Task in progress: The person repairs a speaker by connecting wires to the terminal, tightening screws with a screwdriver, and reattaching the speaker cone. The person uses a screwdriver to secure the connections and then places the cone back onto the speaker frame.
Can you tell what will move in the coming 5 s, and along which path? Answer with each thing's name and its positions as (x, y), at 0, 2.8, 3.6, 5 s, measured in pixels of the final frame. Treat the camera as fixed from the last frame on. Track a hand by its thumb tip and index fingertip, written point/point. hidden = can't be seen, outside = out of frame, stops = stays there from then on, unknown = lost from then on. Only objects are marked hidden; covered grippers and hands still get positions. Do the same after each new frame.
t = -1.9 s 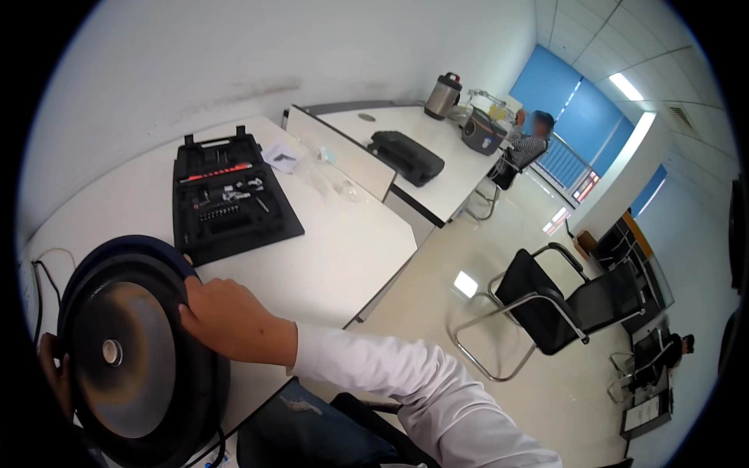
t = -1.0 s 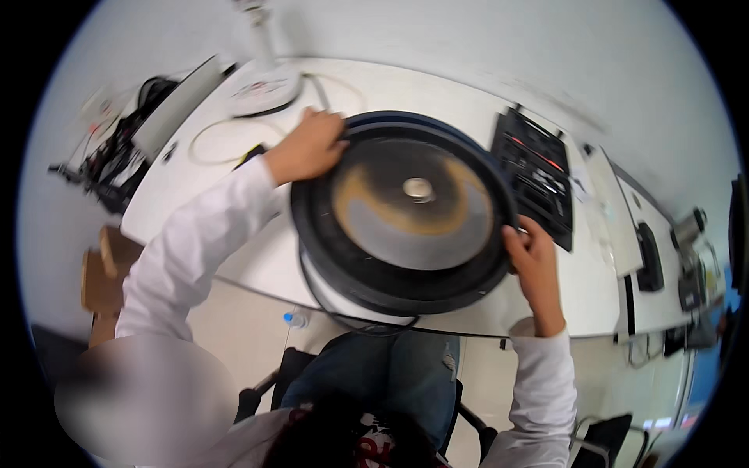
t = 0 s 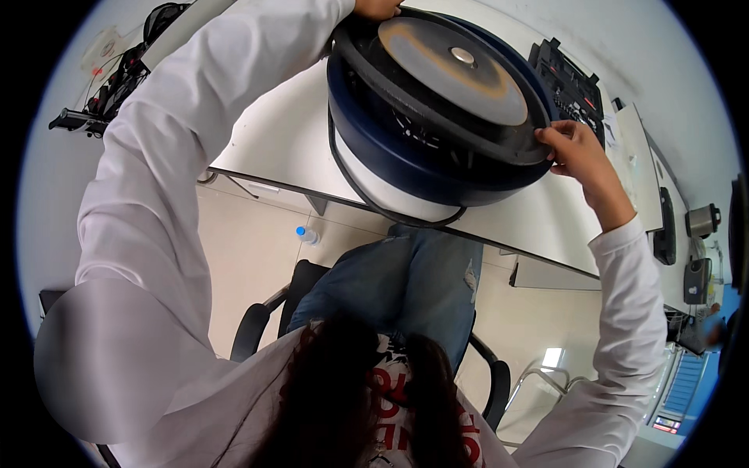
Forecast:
round heating plate in black metal tray: (447, 80) (464, 75) (446, 89) (437, 97)
blue and white round cooker housing: (435, 117) (427, 96) (443, 113) (423, 127)
left hand: (397, 13)/(384, 4) (332, 132)/(351, 86) (400, 186)/(400, 153) (393, 182)/(400, 159)
right hand: (537, 131)/(547, 132) (462, 160)/(463, 155) (482, 182)/(477, 164) (442, 182)/(440, 163)

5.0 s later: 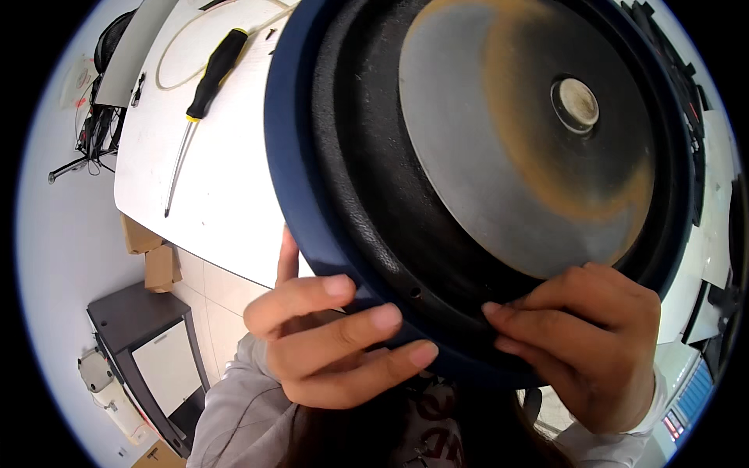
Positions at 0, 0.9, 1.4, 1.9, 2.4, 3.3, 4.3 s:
round heating plate in black metal tray: (521, 138) (509, 157) (521, 150) (521, 145) (551, 130) (551, 145) (530, 151)
blue and white round cooker housing: (486, 158) (499, 181) (501, 172) (484, 155) (527, 146) (526, 163) (510, 163)
left hand: (422, 346)/(430, 363) (410, 324)/(406, 352) (415, 337)/(419, 360) (429, 341)/(436, 362) (424, 361)/(395, 329) (430, 319)/(418, 310) (426, 329)/(434, 327)
right hand: (499, 348)/(505, 317) (603, 344)/(592, 304) (537, 402)/(554, 330) (488, 377)/(502, 326) (512, 377)/(509, 321) (631, 317)/(615, 298) (635, 306)/(629, 305)

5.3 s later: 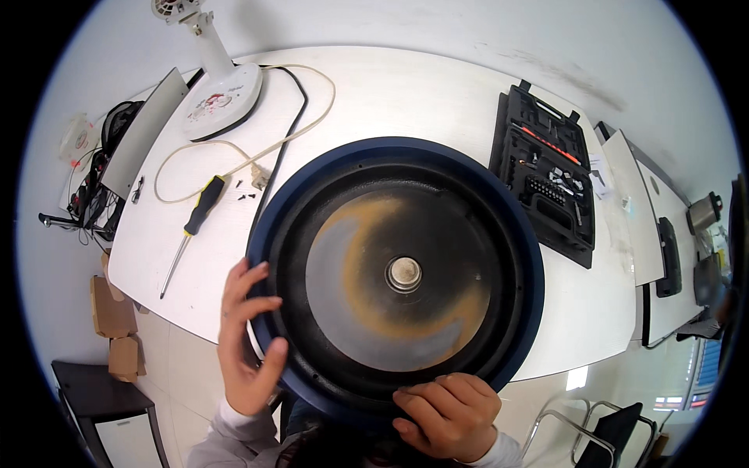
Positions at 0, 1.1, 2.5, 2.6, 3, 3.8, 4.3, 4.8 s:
round heating plate in black metal tray: (398, 284) (435, 284) (426, 277) (428, 278) (418, 272) (418, 275) (410, 278) (420, 278)
blue and white round cooker housing: (396, 284) hidden (404, 260) (406, 261) (400, 256) (404, 260) (399, 268) (407, 270)
right hand: (392, 411)/(406, 399) (400, 445)/(404, 406) (418, 438)/(431, 400) (418, 438)/(427, 400) (420, 440)/(421, 398) (419, 434)/(420, 394) (415, 437)/(411, 395) (424, 433)/(421, 389)

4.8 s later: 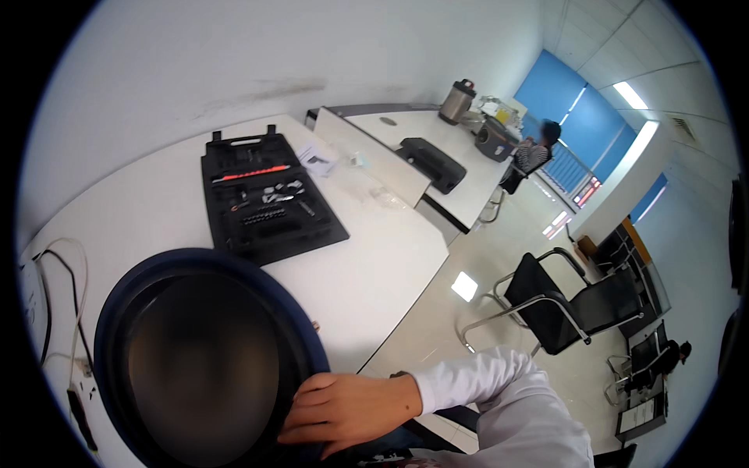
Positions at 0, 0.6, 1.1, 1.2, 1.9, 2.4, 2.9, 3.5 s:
round heating plate in black metal tray: (205, 369) (203, 379) (201, 382) (200, 385) (205, 389) (204, 381) (211, 371) (207, 379)
blue and white round cooker housing: (212, 363) (215, 381) stops
left hand: outside outside outside/(207, 466) outside/(179, 462) (123, 334)/(107, 316) (123, 328)/(118, 305) (148, 320)/(129, 284) (128, 308)/(140, 280)
right hand: (331, 458)/(285, 436) (334, 448)/(294, 431) (333, 445)/(303, 430) (332, 444)/(302, 429) (314, 435)/(302, 423) (318, 427)/(303, 416) (325, 421)/(312, 404) (299, 400)/(288, 398)

